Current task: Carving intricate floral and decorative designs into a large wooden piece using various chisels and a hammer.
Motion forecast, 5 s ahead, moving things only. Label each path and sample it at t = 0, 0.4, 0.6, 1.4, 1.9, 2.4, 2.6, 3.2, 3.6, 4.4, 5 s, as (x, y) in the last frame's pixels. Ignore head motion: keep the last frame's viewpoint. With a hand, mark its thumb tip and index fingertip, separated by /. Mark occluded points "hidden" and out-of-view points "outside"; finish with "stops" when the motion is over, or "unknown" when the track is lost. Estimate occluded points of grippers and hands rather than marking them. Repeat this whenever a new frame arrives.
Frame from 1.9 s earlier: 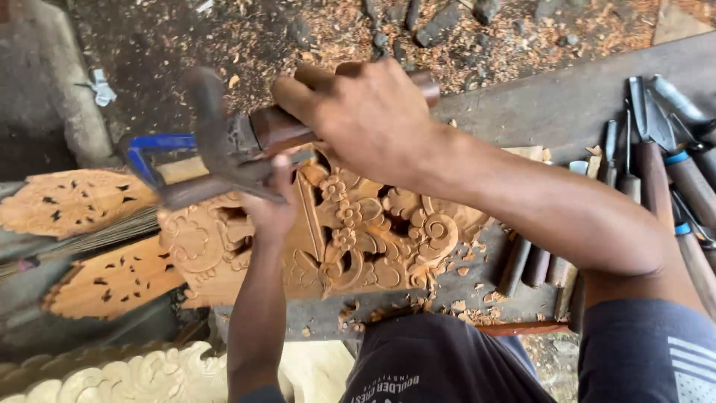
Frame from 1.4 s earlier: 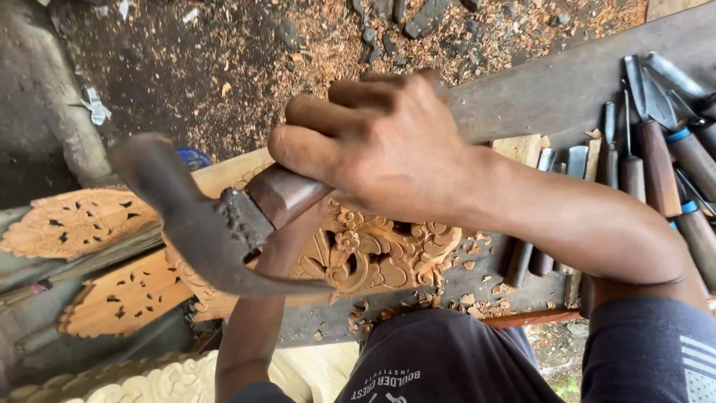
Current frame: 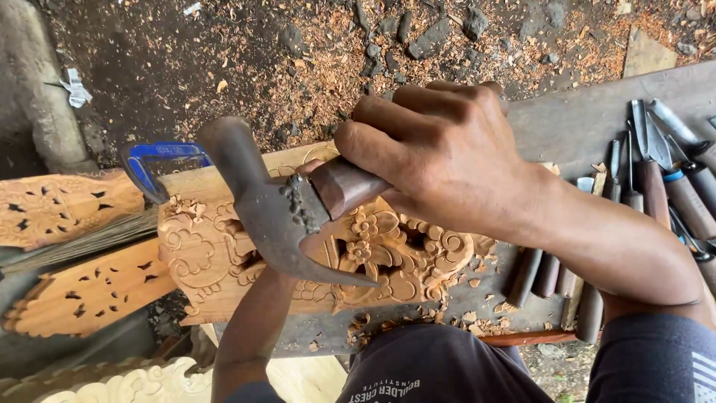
claw hammer with dark wooden handle: (352, 179) (355, 187) (368, 181) (345, 244) (345, 244) (345, 244) (345, 244) (345, 244) (431, 211) (427, 179) (432, 182)
chisel with plain dark wooden handle: hidden hidden hidden (285, 184) hidden hidden hidden hidden (228, 216) (303, 237) (297, 250)
left hand: (351, 184)/(336, 165) (350, 181)/(331, 163) (352, 174)/(336, 164) (260, 187)/(310, 181) (272, 208)/(321, 184) (240, 213)/(284, 159) (210, 203)/(256, 133) (209, 170)/(261, 138) (249, 221)/(247, 206) (339, 232)/(327, 227) (331, 236)/(323, 237)
right hand: (351, 161)/(360, 148) (364, 164)/(375, 157) (399, 165)/(387, 160) (349, 189)/(356, 158) (94, 302)/(212, 245) (181, 263)/(261, 238) (215, 225)/(261, 199) (226, 266)/(277, 232) (421, 213)/(421, 192) (421, 198)/(434, 162) (424, 197)/(430, 163)

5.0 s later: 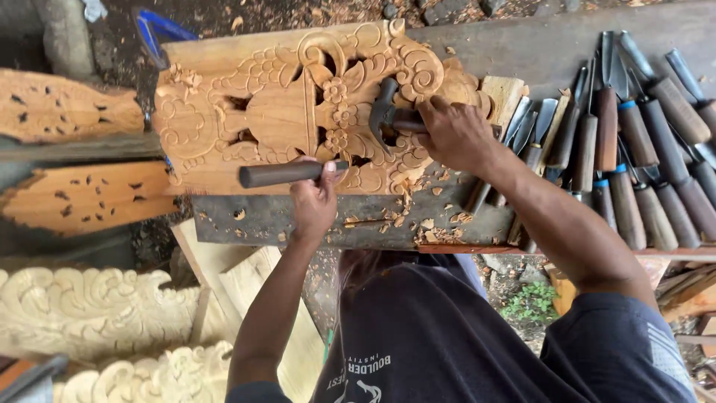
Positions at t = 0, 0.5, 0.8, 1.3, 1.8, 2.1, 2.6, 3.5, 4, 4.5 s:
claw hammer with dark wooden handle: (423, 121) (355, 169) (326, 174) (346, 148) (327, 156) (319, 154) (327, 161) (325, 120) (323, 147) (317, 152)
left hand: (328, 165)/(320, 165) (337, 193)/(327, 190) (333, 195)/(327, 183) (337, 190)/(331, 182) (343, 184)/(330, 177) (342, 182)/(333, 177) (337, 178)/(332, 176) (329, 162)/(324, 174) (317, 169)/(312, 167) (330, 178)/(319, 167)
right hand: (415, 140)/(425, 109) (338, 153)/(337, 155) (308, 164)/(309, 154) (345, 155)/(336, 151) (321, 144)/(311, 142) (313, 149)/(322, 141) (304, 146)/(307, 146) (323, 126)/(314, 120) (328, 133)/(311, 134) (315, 145)/(315, 141)

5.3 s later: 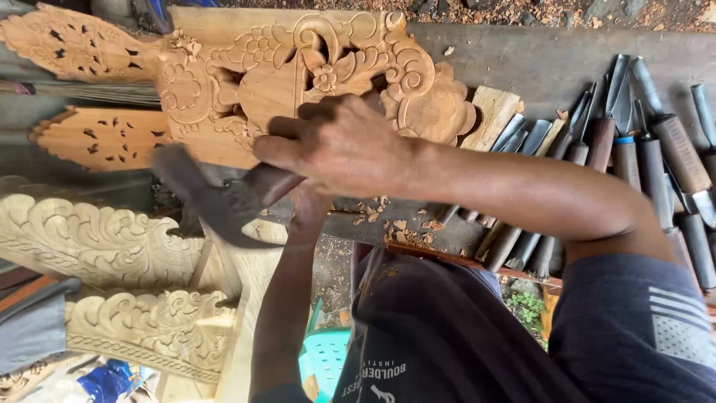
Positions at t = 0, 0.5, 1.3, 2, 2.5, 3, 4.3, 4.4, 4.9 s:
claw hammer with dark wooden handle: (280, 174) (387, 132) (576, 124) stops
chisel with plain dark wooden handle: hidden (279, 150) (381, 98) hidden hidden hidden (252, 77) (254, 69) (610, 140)
left hand: (330, 166)/(321, 153) (320, 145)/(309, 136) (424, 130)/(431, 113) (426, 138)/(435, 89) (425, 133)/(436, 86) (420, 131)/(432, 87) (281, 79)/(275, 76) (280, 72)/(273, 69) (570, 139)/(601, 116)
right hand: (283, 141)/(287, 138) (385, 125)/(385, 114) (425, 177)/(446, 123) (327, 126)/(400, 126) (335, 146)/(399, 141) (334, 125)/(363, 81) (407, 245)/(404, 229) (414, 251)/(414, 235) (474, 286)/(476, 267)

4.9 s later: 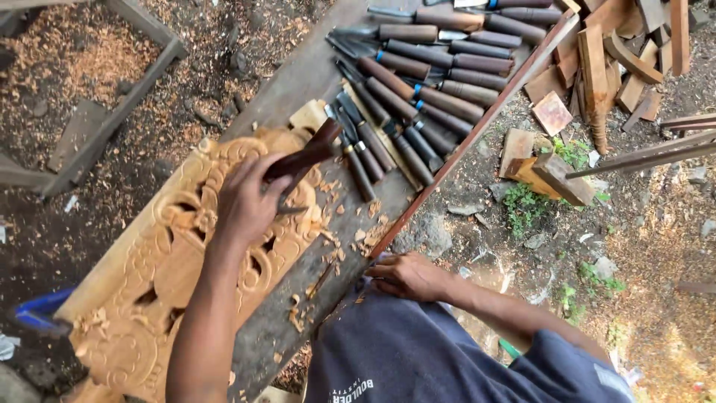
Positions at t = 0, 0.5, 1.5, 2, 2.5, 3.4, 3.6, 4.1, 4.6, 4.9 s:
claw hammer with dark wooden handle: (296, 166) (296, 166) (296, 166) (296, 166) (315, 181) (409, 184) (391, 215) (396, 227) (428, 211) (468, 200)
chisel with plain dark wooden handle: (304, 154) (367, 117) (355, 137) stops
wooden-handled chisel with blue band: hidden hidden (415, 46) (371, 216) (305, 268) (290, 284) (282, 297) (318, 285) (321, 272) (317, 275)
left hand: (284, 178)/(279, 157) (351, 120)/(372, 111) (163, 288)/(148, 285) (341, 267)/(319, 264) (326, 267)/(307, 249) (290, 283)/(307, 271) (275, 293)/(297, 281) (331, 290)/(334, 273) (338, 277)/(340, 263) (331, 280)/(336, 267)
right hand: (376, 284)/(366, 272) (416, 214)/(410, 212) (405, 66)/(412, 56) (376, 214)/(364, 208) (323, 205)/(303, 179) (370, 213)/(362, 206) (380, 226)/(365, 209) (360, 248)/(361, 242) (387, 229)/(390, 226) (418, 206)/(429, 196)

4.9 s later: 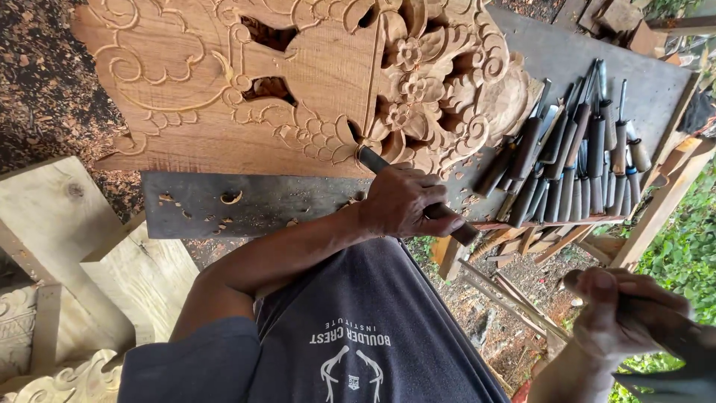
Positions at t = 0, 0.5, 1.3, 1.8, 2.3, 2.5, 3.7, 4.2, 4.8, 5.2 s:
claw hammer with dark wooden handle: (649, 319) (515, 257) (633, 320) (522, 240) (499, 191) (457, 165) (97, 154) (188, 124) (243, 140) (152, 209)
wooden-handled chisel with blue band: (420, 196) (422, 196) (419, 201) (426, 196) (377, 136) (282, 153) (259, 175) (267, 173) (283, 193) (275, 185)
left hand: (458, 229)/(434, 207) (448, 226)/(428, 215) (458, 225)/(437, 214) (458, 192)/(428, 203) (387, 153)/(389, 143) (307, 157)/(301, 152) (300, 164)/(289, 164) (311, 157)/(297, 160) (317, 185)/(305, 178) (284, 172)/(283, 177)
right hand: (607, 278)/(633, 287) (498, 267)/(495, 250) (581, 259)/(609, 267) (503, 237)/(500, 235) (469, 198)/(482, 185) (439, 179)/(457, 159) (167, 156)/(151, 143) (163, 133)/(143, 117) (263, 137)/(254, 142) (138, 209)/(97, 196)

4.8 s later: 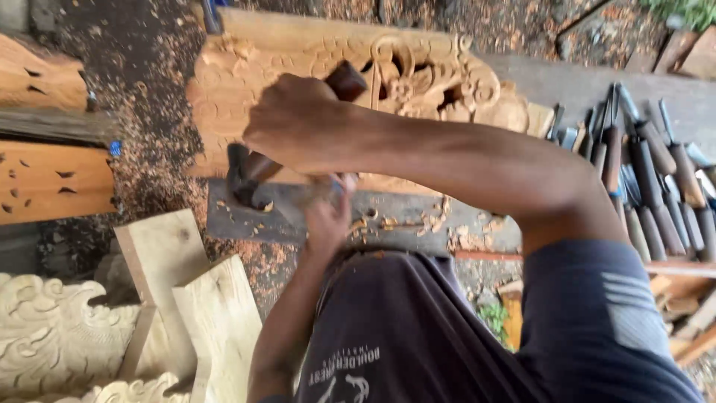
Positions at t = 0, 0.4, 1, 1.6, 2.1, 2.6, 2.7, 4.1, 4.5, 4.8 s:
claw hammer with dark wooden handle: (285, 134) (216, 150) (290, 129) (262, 106) (276, 76) (332, 104) (321, 104) (325, 106) (192, 72) (227, 67)
wooden-handled chisel with blue band: (319, 193) (313, 185) (303, 174) (310, 169) (312, 161) (325, 177) (310, 171) (290, 154) (283, 163) (298, 151)
left hand: (347, 188)/(338, 182) (324, 182)/(323, 186) (328, 167)/(326, 168) (347, 171)/(341, 175) (342, 160)/(330, 156) (346, 170)/(340, 169) (342, 171)/(336, 169) (324, 153)/(323, 154) (331, 158)/(325, 153) (332, 155)/(324, 151)
right hand: (300, 133)/(293, 137) (209, 153)/(188, 138) (248, 124)/(231, 108) (276, 99)/(238, 78) (266, 97)/(263, 86) (324, 109)/(315, 102) (327, 101)/(310, 96) (325, 105)/(300, 91) (202, 70)/(189, 42) (252, 82)/(224, 75)

